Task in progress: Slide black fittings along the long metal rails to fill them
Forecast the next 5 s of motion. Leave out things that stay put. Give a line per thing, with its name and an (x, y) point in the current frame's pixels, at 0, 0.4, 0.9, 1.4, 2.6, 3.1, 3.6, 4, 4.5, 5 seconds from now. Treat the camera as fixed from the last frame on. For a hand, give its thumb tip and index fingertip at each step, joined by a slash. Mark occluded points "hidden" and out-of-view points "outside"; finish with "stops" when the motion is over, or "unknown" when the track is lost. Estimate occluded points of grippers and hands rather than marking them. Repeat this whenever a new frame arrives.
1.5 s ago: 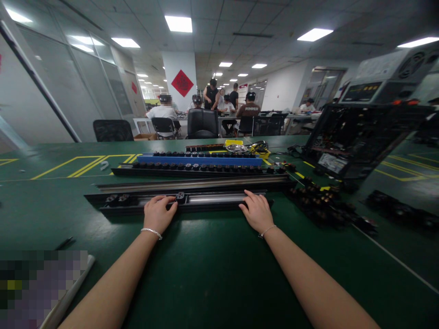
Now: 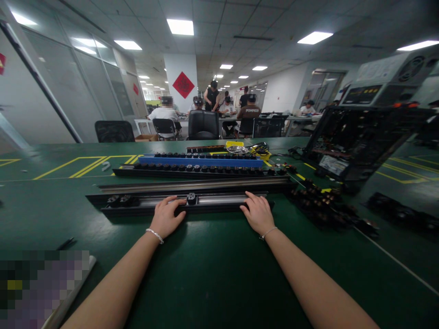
black round fitting: (191, 198) (193, 198) (196, 198) (200, 199) (203, 197) (204, 197) (206, 197) (208, 197) (211, 197) (214, 197)
left hand: (183, 211)/(186, 202) (184, 213)/(187, 203) (186, 215)/(190, 204) (189, 218)/(193, 203) stops
right hand: (242, 206)/(243, 204) (242, 206)/(243, 204) (242, 206)/(243, 204) (242, 206)/(243, 204) (201, 200)/(205, 195) (202, 200)/(205, 196) (204, 199)/(207, 196) (207, 199)/(209, 197) (210, 199)/(212, 197) (213, 199)/(215, 197)

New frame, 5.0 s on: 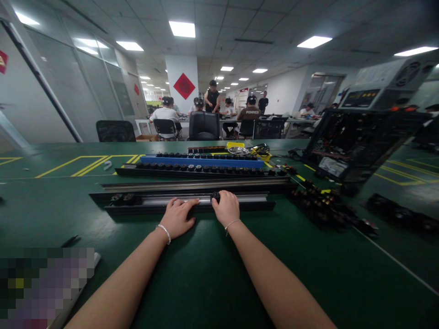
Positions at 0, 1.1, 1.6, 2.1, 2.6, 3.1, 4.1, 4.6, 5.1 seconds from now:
black round fitting: (216, 196) (220, 196) (223, 197) (225, 197) (228, 197) (232, 196) (238, 196) (241, 196) (244, 196)
right hand: (215, 198)/(217, 196) (220, 198)/(222, 195) (222, 199)/(224, 195) (225, 198)/(227, 196) (225, 198)/(228, 195) (230, 197)/(233, 195) (236, 197)/(238, 195) (239, 197)/(241, 195) (241, 197)/(243, 195)

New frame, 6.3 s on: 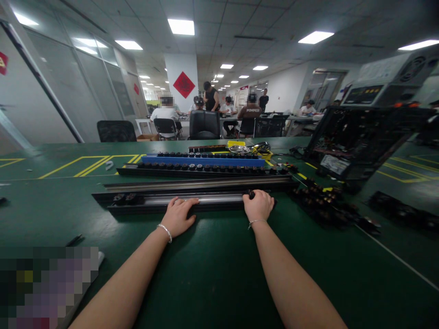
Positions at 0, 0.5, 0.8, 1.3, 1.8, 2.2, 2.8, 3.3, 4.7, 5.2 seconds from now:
black round fitting: (251, 195) (255, 194) (257, 194) (263, 193) (265, 194) (268, 194) (271, 193) (274, 193) hidden hidden
left hand: (193, 216)/(199, 203) (193, 216)/(199, 203) (193, 216)/(199, 203) (193, 216)/(198, 203) (193, 216)/(198, 204) (192, 215)/(197, 203) (192, 216)/(197, 203) (192, 215)/(197, 204) (169, 197)/(166, 189) (140, 199)/(128, 195)
right hand: (249, 196)/(251, 193) (252, 196)/(253, 193) (254, 195)/(256, 193) (260, 195)/(262, 192) (262, 195)/(264, 193) (265, 195)/(266, 193) (267, 194)/(270, 192) (270, 194)/(272, 192) (359, 231)/(363, 228) (287, 207)/(286, 195)

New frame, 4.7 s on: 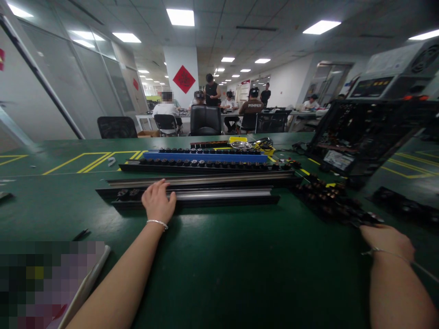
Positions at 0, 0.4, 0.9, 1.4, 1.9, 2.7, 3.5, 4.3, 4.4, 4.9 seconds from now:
black round fitting: (134, 194) (134, 194) (134, 194) (139, 194) (143, 194) (148, 194) (154, 194) (158, 193) stops
left hand: (172, 193)/(169, 184) (143, 195)/(132, 191) (140, 195)/(131, 193) (145, 194)/(137, 193) (149, 194)/(141, 192) (153, 194)/(146, 193) (158, 194)/(150, 192) (161, 194)/(153, 193) stops
right hand: (361, 227)/(366, 223) (290, 203)/(289, 190) (250, 195)/(249, 190) (253, 196)/(252, 195) (256, 195)/(256, 198) (258, 195)/(253, 192) (257, 195)/(253, 196) (254, 196)/(252, 196) stops

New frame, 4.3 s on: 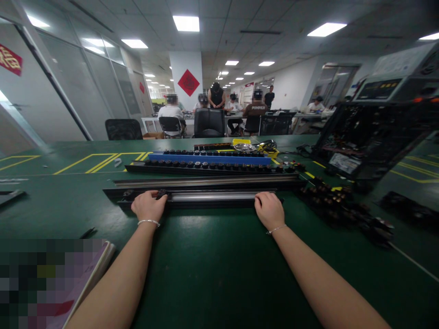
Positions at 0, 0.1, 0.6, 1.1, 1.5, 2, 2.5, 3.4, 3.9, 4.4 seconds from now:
black round fitting: (162, 194) (163, 194) (165, 194) (166, 193) (168, 193) (171, 193) (174, 193) (176, 193) (178, 193) (180, 194)
left hand: (165, 195)/(157, 194) (165, 195)/(158, 194) (167, 195)/(160, 194) (168, 195)/(161, 194) (170, 195)/(164, 193) (172, 195)/(167, 193) (175, 195)/(171, 193) (177, 195)/(172, 194) (179, 195)/(174, 196) (180, 196)/(176, 196)

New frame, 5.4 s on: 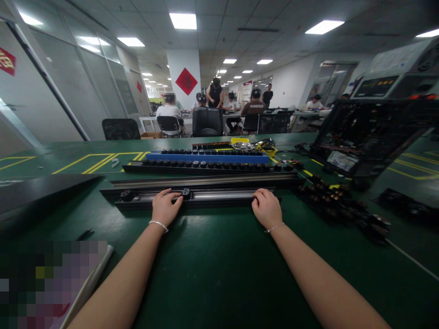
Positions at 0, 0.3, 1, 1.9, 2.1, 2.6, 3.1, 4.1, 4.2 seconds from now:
black round fitting: (186, 194) (187, 194) (189, 194) (194, 193) (195, 193) (197, 193) (199, 194) (204, 193) (205, 193)
left hand: (180, 197)/(181, 195) (180, 198)/(182, 196) (182, 199)/(183, 196) (187, 203)/(189, 197) (188, 203)/(190, 197) (189, 205)/(192, 197) (191, 207)/(194, 197) (195, 212)/(199, 198) (195, 212)/(199, 198)
right hand: (256, 199)/(252, 198) (256, 199)/(252, 198) (256, 199)/(252, 198) (256, 199)/(252, 198) (256, 199)/(252, 198) (256, 199)/(252, 198) (256, 200)/(251, 198) (246, 200)/(243, 195) (240, 200)/(237, 194)

